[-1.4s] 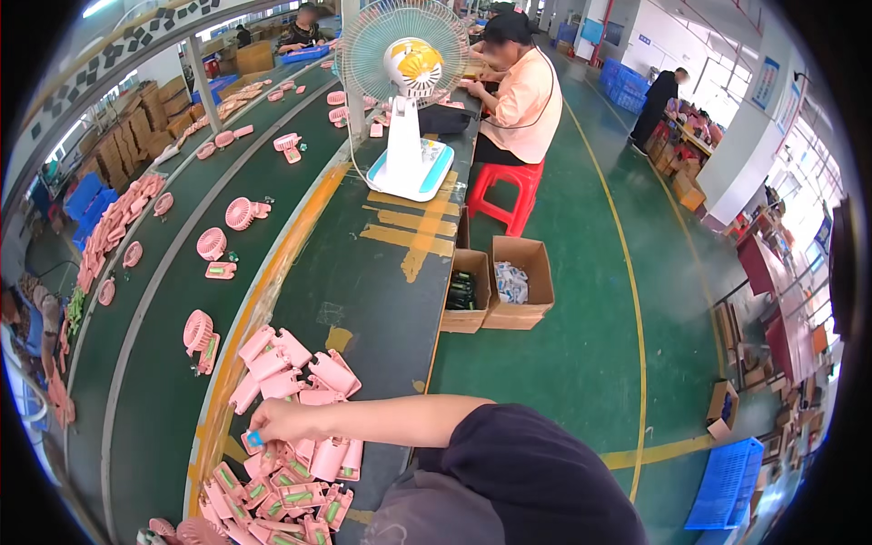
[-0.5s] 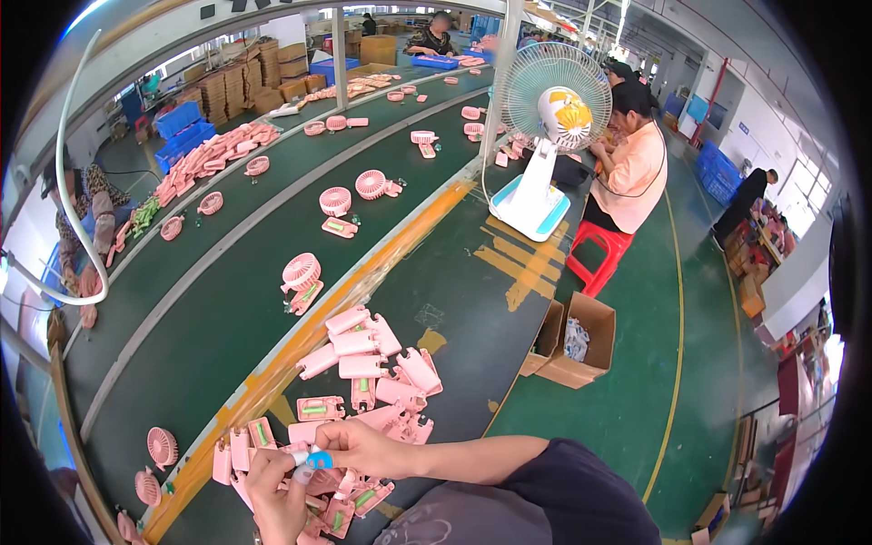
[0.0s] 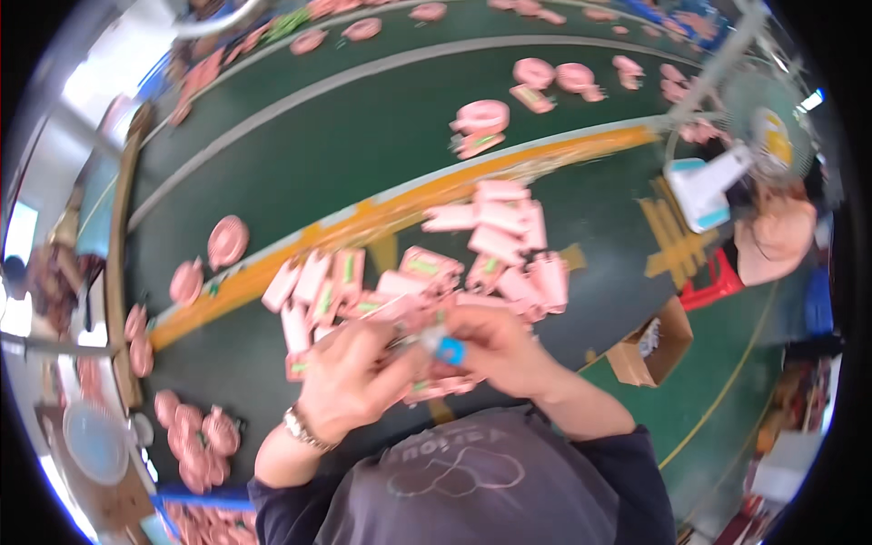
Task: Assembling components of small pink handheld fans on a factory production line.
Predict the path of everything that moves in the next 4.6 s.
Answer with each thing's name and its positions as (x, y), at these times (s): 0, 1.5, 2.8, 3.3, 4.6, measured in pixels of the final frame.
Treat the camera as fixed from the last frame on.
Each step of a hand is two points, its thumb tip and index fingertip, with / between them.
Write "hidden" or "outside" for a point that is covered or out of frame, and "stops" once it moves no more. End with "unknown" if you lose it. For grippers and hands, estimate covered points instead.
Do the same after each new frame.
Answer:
pink handle shell with battery: hidden (493, 338) (482, 131) stops
pink round fan head: (228, 240) (228, 240) (308, 349) hidden hidden
pink handle shell with battery: hidden hidden (456, 364) (425, 389) (430, 392)
left hand: (408, 370)/(424, 349) (376, 338)/(369, 330) (262, 350)/(248, 330) (386, 374)/(378, 356) (356, 379)/(359, 372)
right hand: (439, 349)/(431, 345) (415, 318)/(412, 311) (414, 352)/(410, 346) (403, 368)/(404, 360) (397, 363)/(397, 356)

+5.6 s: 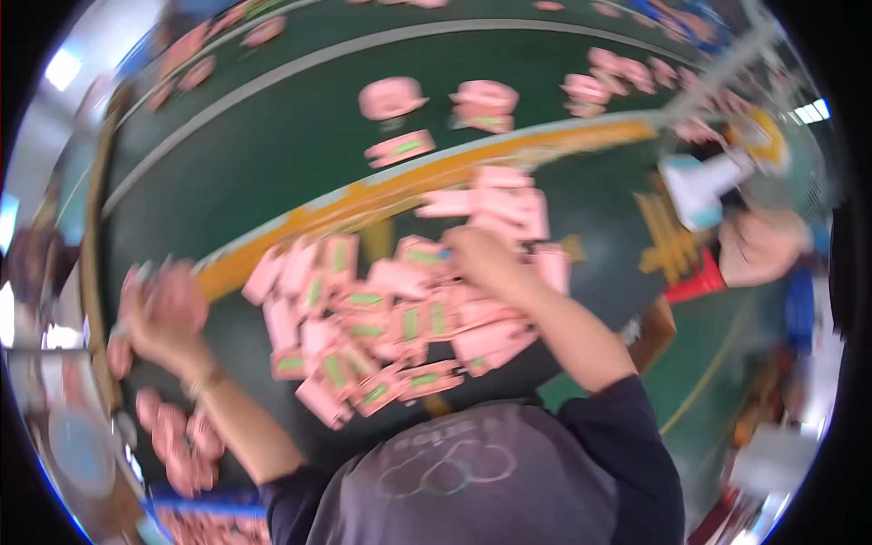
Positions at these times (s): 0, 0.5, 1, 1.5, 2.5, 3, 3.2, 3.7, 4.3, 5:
pink round fan head: (177, 297) (214, 294) (270, 308) hidden hidden (412, 316) (413, 326) (408, 181) (407, 98) (407, 98)
pink handle shell with battery: (424, 255) (437, 288) (454, 328) (476, 380) (477, 358) (483, 376) (470, 389) (417, 238) (374, 117) (374, 117)
pink round fan head: hidden hidden hidden (148, 278) (148, 278) (148, 278) (148, 278) (148, 278) (148, 278) (205, 267)
left hand: (155, 285)/(149, 268) (158, 289)/(141, 279) (193, 317)/(181, 284) (423, 362)/(436, 334) (421, 351)/(418, 321) (422, 381)/(423, 365) (410, 388)/(415, 375) (280, 148)/(281, 151) (191, 265)/(186, 260) (179, 189)/(176, 182)
right hand: (457, 260)/(456, 248) (420, 253)/(421, 252) (439, 304)/(425, 300) (476, 357)/(469, 347) (480, 339)/(476, 330) (476, 358)/(476, 352) (453, 377)/(454, 358) (549, 255)/(556, 230) (561, 268)/(561, 235) (548, 251)/(552, 229)

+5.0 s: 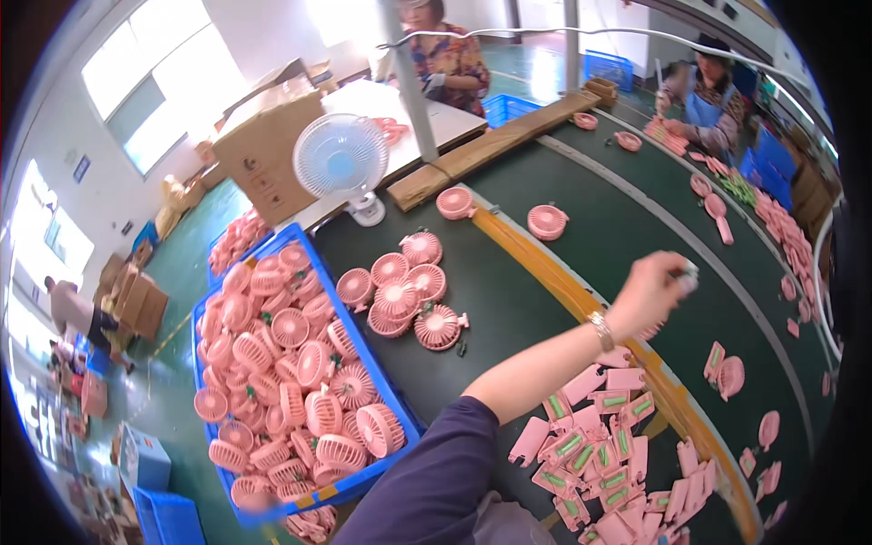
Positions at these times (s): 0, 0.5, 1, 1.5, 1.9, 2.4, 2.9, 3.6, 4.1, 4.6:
pink round fan head: (647, 326) (636, 360) (619, 423) (612, 419) hidden hidden hidden (710, 319) stops
pink handle shell with battery: hidden outside outside outside outside outside (529, 526) (723, 350) stops
pink round fan head: (546, 221) (546, 221) (546, 221) (546, 221) (546, 221) (546, 221) (546, 221) (546, 221) (577, 319) (565, 317)
left hand: (688, 283)/(687, 274) (690, 342)/(696, 327) (680, 405)/(688, 387) (678, 425)/(687, 409) (672, 508)/(690, 499) (671, 501)/(684, 497) (658, 497)/(666, 492) (650, 302)/(658, 283) (563, 332)/(587, 310) (599, 299)/(600, 288)
right hand: (662, 535)/(676, 528) outside outside outside (675, 542)/(679, 537) (676, 521)/(681, 518) (664, 503)/(666, 498) outside outside outside

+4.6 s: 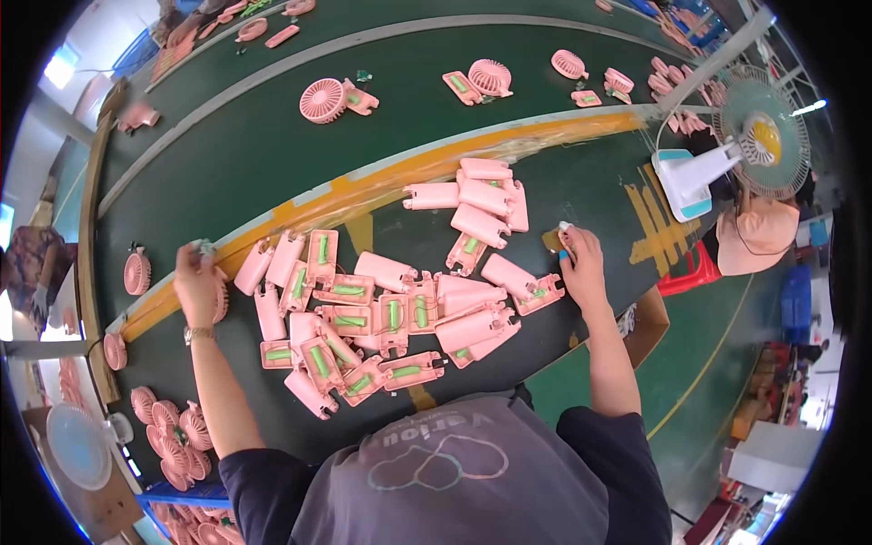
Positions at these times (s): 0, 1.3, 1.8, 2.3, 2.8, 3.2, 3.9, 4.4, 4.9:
pink round fan head: (215, 296) (326, 298) (486, 384) hidden hidden hidden hidden (309, 111) (343, 91)
pink handle shell with battery: hidden (547, 237) hidden hidden hidden (558, 405) (554, 360) (334, 95) (376, 83)
pink round fan head: (136, 271) (136, 271) (136, 271) (136, 271) (136, 271) (136, 271) (136, 271) (136, 271) (205, 209)
left hand: (205, 256)/(198, 248) (248, 276)/(244, 244) (414, 335)/(412, 305) (454, 392)/(451, 365) (485, 358)/(496, 331) (576, 391)/(588, 373) (574, 324)/(584, 310) (369, 123)/(369, 117) (234, 206)/(204, 196)
right hand: (568, 254)/(569, 229) (569, 243)/(575, 236) (477, 331)/(463, 315) (471, 391)/(460, 380) (525, 386)/(519, 366) (594, 400)/(597, 394) (585, 316)/(587, 318) (542, 295)/(548, 267) (569, 286)/(568, 283)

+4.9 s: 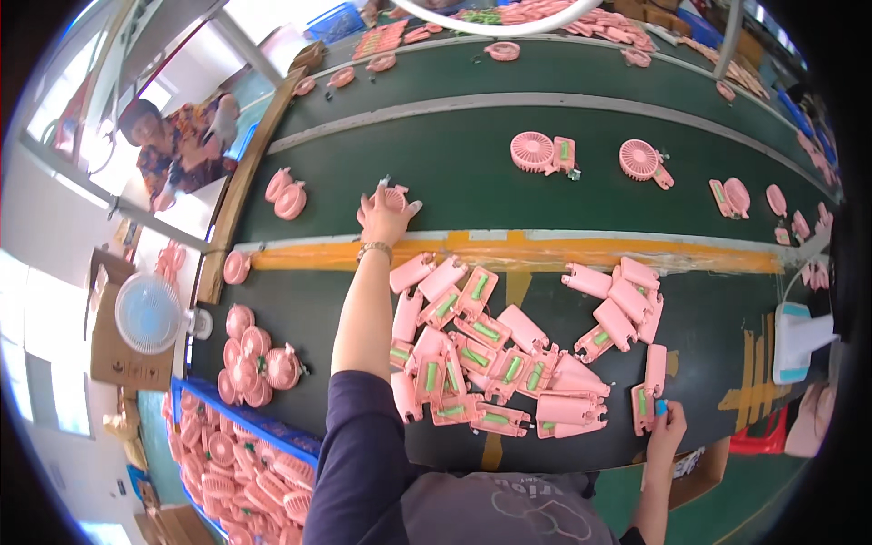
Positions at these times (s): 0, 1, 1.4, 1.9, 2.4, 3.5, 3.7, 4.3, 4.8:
pink round fan head: (388, 204) hidden hidden hidden hidden hidden hidden outside (673, 518)
pink handle shell with battery: (643, 407) (605, 448) (585, 467) (598, 515) (591, 491) hidden hidden (624, 511) (673, 499)
left hand: (412, 211)/(387, 190) (534, 242)/(538, 235) (671, 388)/(679, 368) (631, 537)/(642, 531) (629, 514)/(642, 509) (631, 473)/(646, 462) (624, 469)/(636, 452) (641, 517)/(654, 516) (641, 511)/(662, 512)
right hand: (660, 406)/(661, 403) (633, 424)/(629, 416) (611, 481)/(604, 478) (633, 540)/(629, 531) (624, 527)/(619, 522) (643, 509)/(644, 506) (634, 499)/(638, 494) (646, 527)/(655, 523) (654, 521)/(661, 525)

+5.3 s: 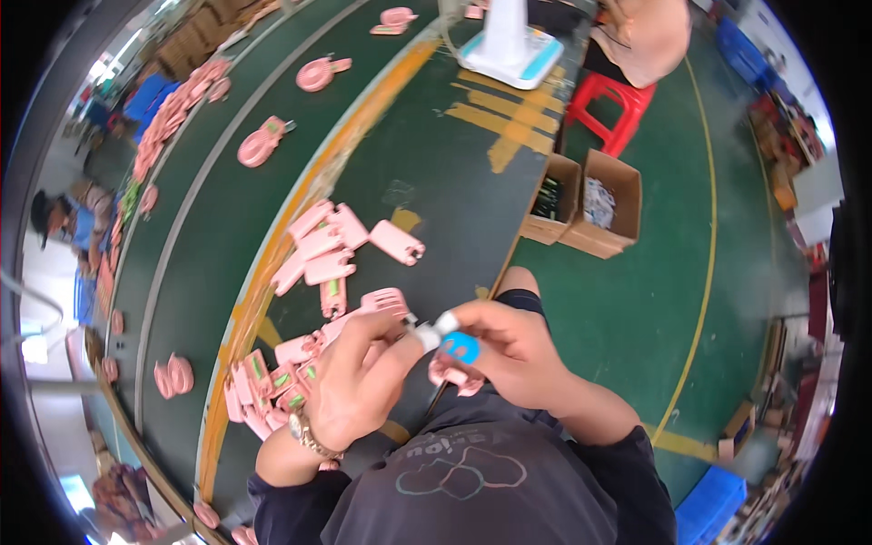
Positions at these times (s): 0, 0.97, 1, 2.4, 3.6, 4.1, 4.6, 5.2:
pink round fan head: (384, 305) hidden hidden (212, 226) stops
pink handle shell with battery: (458, 375) (506, 360) (504, 364) (232, 226) stops
pink round fan head: (180, 373) (180, 373) (180, 373) (195, 352) (272, 361) (292, 364) (321, 359) (322, 361)
pink handle shell with battery: (396, 243) (396, 243) (396, 243) hidden (407, 252) (406, 248) (405, 245) (370, 309)
left hand: (405, 355)/(424, 337) (447, 346)/(446, 330) (445, 352)/(443, 336) (225, 317)/(218, 316) (225, 328)/(217, 315) (243, 326)/(225, 310) (265, 324)/(245, 302) (268, 335)/(254, 319)
right hand: (452, 346)/(437, 332) (480, 327)/(481, 321) (476, 333)/(478, 328) (419, 266)/(409, 243) (418, 277)/(419, 269) (396, 268)/(396, 260) (376, 269)/(374, 265) (377, 297)/(373, 300)

